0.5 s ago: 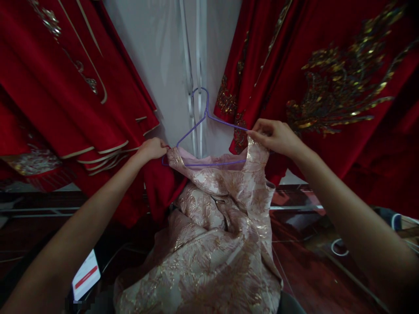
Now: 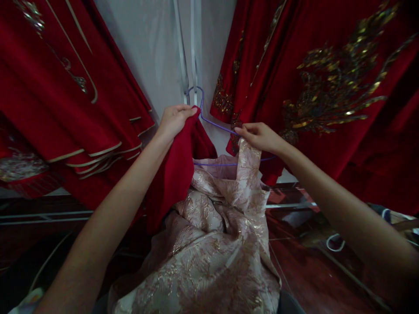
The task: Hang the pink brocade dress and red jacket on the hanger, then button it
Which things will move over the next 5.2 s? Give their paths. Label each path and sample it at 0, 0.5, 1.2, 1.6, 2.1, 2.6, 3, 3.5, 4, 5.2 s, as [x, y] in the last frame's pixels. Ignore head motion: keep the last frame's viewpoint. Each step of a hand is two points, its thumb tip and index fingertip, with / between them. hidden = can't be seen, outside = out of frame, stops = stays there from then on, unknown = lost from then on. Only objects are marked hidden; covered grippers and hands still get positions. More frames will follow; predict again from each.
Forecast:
pink brocade dress: [215, 237] [200, 263] stops
red jacket with flower buttons: [175, 167] [183, 174] [183, 173] [189, 170] [191, 169] [194, 159] [202, 161] [204, 167] stops
purple wire hanger: [202, 124] [198, 125] [194, 127] [197, 126] [198, 126] [199, 120] stops
left hand: [194, 110]/[195, 113] [183, 134]/[185, 137] [177, 133]/[176, 140] [182, 136]/[181, 140] [185, 144]/[185, 143] [183, 147]/[183, 143] [206, 159]/[206, 155] [206, 166]/[205, 157] [208, 170]/[201, 165] [208, 169]/[206, 168]
right hand: [236, 130]/[247, 139] [203, 152]/[205, 153] [216, 139]/[216, 131] [271, 133]/[267, 129] [260, 151]/[258, 147] [250, 136]/[251, 131] [224, 155]/[221, 152] [214, 165]/[214, 161] [212, 168]/[213, 163] [212, 163]/[212, 160]

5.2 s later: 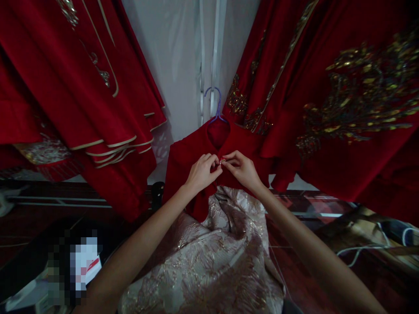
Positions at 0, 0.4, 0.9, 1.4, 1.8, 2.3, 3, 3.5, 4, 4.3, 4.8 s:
left hand: [219, 168]/[218, 167] [221, 167]/[218, 167] [224, 166]/[226, 166] [218, 176]/[223, 179] [245, 195]/[244, 181] [246, 196]/[242, 205] [222, 187]/[222, 184] [211, 182]/[212, 184] [197, 180]/[195, 174] [195, 178]/[192, 170] [195, 179]/[194, 174]
right hand: [224, 163]/[224, 159] [225, 165]/[224, 159] [228, 164]/[227, 157] [233, 182]/[240, 185] [233, 153]/[231, 157] [242, 164]/[238, 163] [224, 192]/[229, 185] [222, 193]/[221, 187] [203, 191]/[202, 184] [200, 174]/[198, 170] [200, 175]/[197, 172]

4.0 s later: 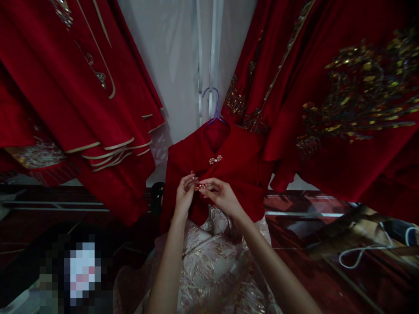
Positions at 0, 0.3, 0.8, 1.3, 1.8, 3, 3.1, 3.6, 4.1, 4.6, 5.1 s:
left hand: [196, 182]/[194, 176] [194, 180]/[192, 172] [195, 181]/[193, 176] [196, 182]/[194, 176] [194, 182]/[193, 178] [201, 201]/[199, 196] [207, 204]/[203, 196] [205, 196]/[203, 195] [215, 202]/[213, 196] stops
right hand: [203, 193]/[202, 186] [199, 176]/[197, 171] [199, 177]/[196, 173] [200, 178]/[197, 174] [202, 175]/[197, 172] [223, 205]/[221, 202] [224, 202]/[222, 200] [232, 198]/[230, 192] [221, 197]/[222, 193] stops

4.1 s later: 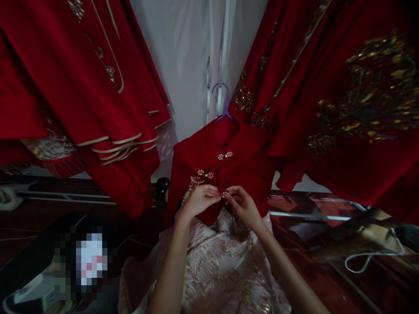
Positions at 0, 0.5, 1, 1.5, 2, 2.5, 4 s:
left hand: [222, 199]/[219, 193] [221, 196]/[222, 193] [222, 196]/[223, 193] [219, 197]/[222, 194] [217, 199]/[220, 193] [224, 197]/[222, 196] [228, 160]/[230, 156]
right hand: [227, 194]/[228, 191] [225, 194]/[224, 191] [227, 194]/[225, 192] [227, 194]/[224, 193] [235, 189]/[232, 188] [227, 198]/[227, 191] [241, 216]/[237, 216]

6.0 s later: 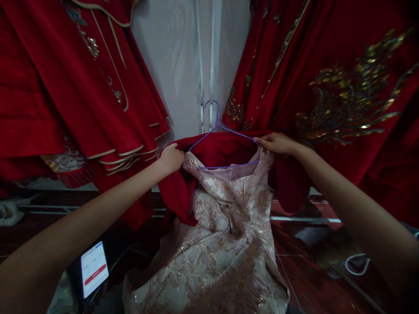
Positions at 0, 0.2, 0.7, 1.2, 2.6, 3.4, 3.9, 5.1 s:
pink brocade dress: [221, 240] [221, 240] [222, 235] [221, 231] [224, 239] [226, 242] [221, 234] [220, 228]
red jacket with flower buttons: [213, 154] [212, 153] [175, 191] [185, 190] stops
left hand: [183, 158]/[182, 162] [179, 159]/[179, 160] [177, 160]/[182, 162] [187, 154]/[187, 158] [220, 175]/[218, 176] [227, 176]/[228, 179] [172, 161]/[172, 161] [184, 152]/[185, 151]
right hand: [254, 139]/[260, 149] [256, 141]/[260, 149] [260, 136]/[264, 146] [266, 140]/[265, 141] [272, 155]/[269, 154] [261, 139]/[259, 141] [258, 136]/[257, 137] [254, 139]/[255, 142]

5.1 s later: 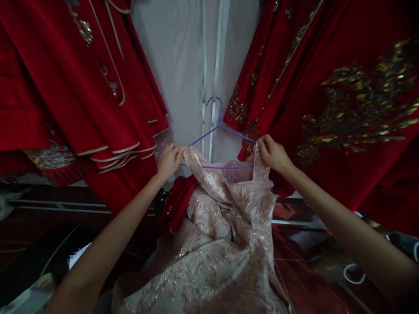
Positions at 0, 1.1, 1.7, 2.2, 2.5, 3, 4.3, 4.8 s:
red jacket with flower buttons: [177, 201] [173, 184] [177, 177] [178, 178] [209, 152] [216, 153] [215, 152] [220, 176]
left hand: [183, 152]/[184, 151] [200, 139]/[198, 143] [207, 141]/[207, 143] [202, 137]/[200, 141] [202, 139]/[199, 140] [202, 140]/[200, 139] [182, 152]/[174, 149] [226, 162]/[222, 159]
right hand: [259, 142]/[259, 145] [262, 141]/[262, 145] [220, 156]/[220, 163] [223, 154]/[221, 149] [251, 140]/[247, 135] [298, 150]/[297, 141] [249, 158]/[245, 153] [228, 168]/[227, 164]

